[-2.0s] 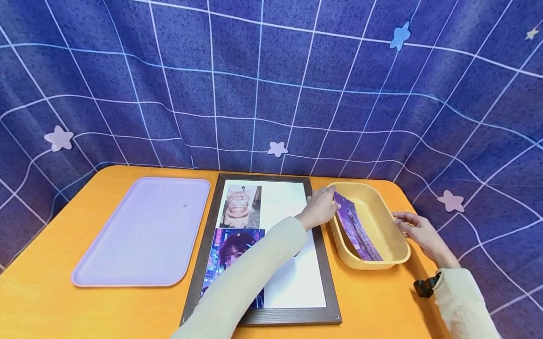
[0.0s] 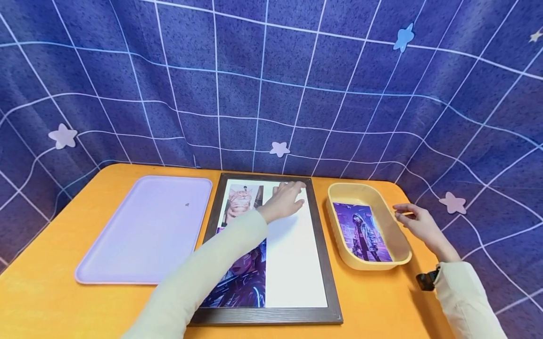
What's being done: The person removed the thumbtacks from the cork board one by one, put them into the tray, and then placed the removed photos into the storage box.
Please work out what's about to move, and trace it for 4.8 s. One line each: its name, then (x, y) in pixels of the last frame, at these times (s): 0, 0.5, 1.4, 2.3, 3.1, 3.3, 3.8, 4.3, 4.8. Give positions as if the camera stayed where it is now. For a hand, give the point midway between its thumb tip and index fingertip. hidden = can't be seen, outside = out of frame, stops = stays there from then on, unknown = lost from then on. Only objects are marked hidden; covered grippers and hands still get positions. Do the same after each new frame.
left hand: (299, 193) (271, 189) (243, 189) stops
right hand: (389, 210) (368, 200) (303, 209) (264, 214) (250, 213) stops

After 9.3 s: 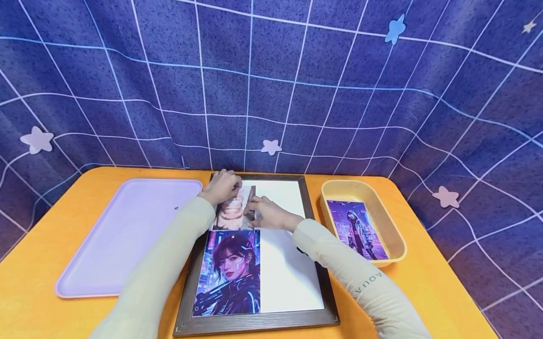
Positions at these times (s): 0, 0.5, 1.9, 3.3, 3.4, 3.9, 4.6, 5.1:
small dark thumbtack: hidden hidden (207, 189) (180, 197) (180, 196) hidden hidden hidden
left hand: (233, 190) (233, 189) (203, 190) (175, 198) (176, 198) (186, 193) (209, 189) (220, 190)

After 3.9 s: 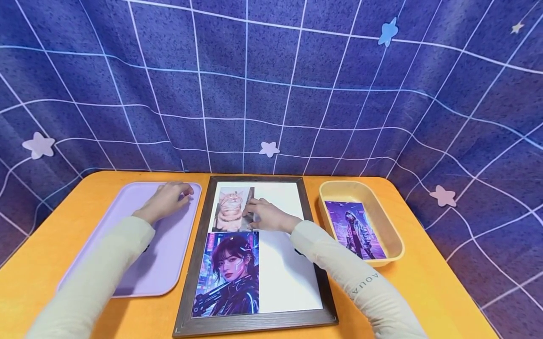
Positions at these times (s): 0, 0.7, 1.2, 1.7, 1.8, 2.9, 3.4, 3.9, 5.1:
left hand: (185, 196) (208, 191) (219, 192) (223, 192) stops
right hand: (240, 222) (240, 222) (240, 222) (240, 222) (240, 222) (241, 220) (244, 215) (255, 204) (316, 192)

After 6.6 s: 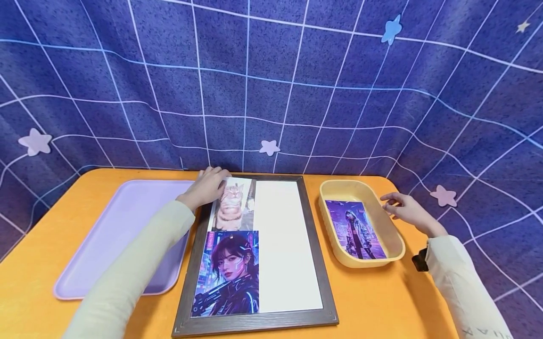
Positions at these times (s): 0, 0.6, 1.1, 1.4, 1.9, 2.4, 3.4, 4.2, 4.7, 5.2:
cat photo: (234, 204) (234, 203) (235, 203) (237, 201) (239, 197) (246, 188) (285, 187) (331, 195) (343, 200) (350, 208)
left hand: (222, 180) (223, 179) (226, 177) (228, 173) (229, 169) (234, 160) (273, 157) (317, 165) (325, 170) (329, 178)

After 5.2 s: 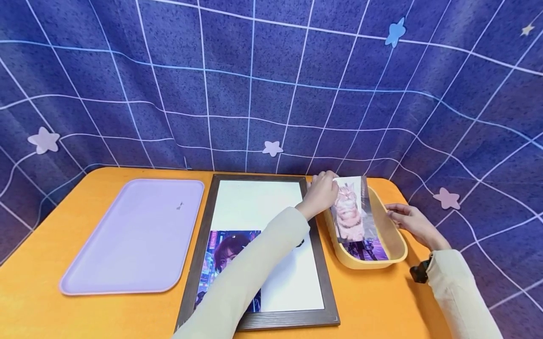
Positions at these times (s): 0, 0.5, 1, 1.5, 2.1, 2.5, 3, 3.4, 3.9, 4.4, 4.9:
cat photo: (352, 209) (354, 216) (353, 223) (353, 229) (353, 235) stops
left hand: (332, 179) (332, 186) (332, 196) (335, 203) (332, 200) (318, 197) (288, 204) (265, 210) (246, 219) (235, 230) (232, 236)
right hand: (381, 210) (381, 210) (381, 210) (381, 210) (381, 210) (381, 210) (382, 206) (376, 195) (344, 194) (310, 207) (280, 228)

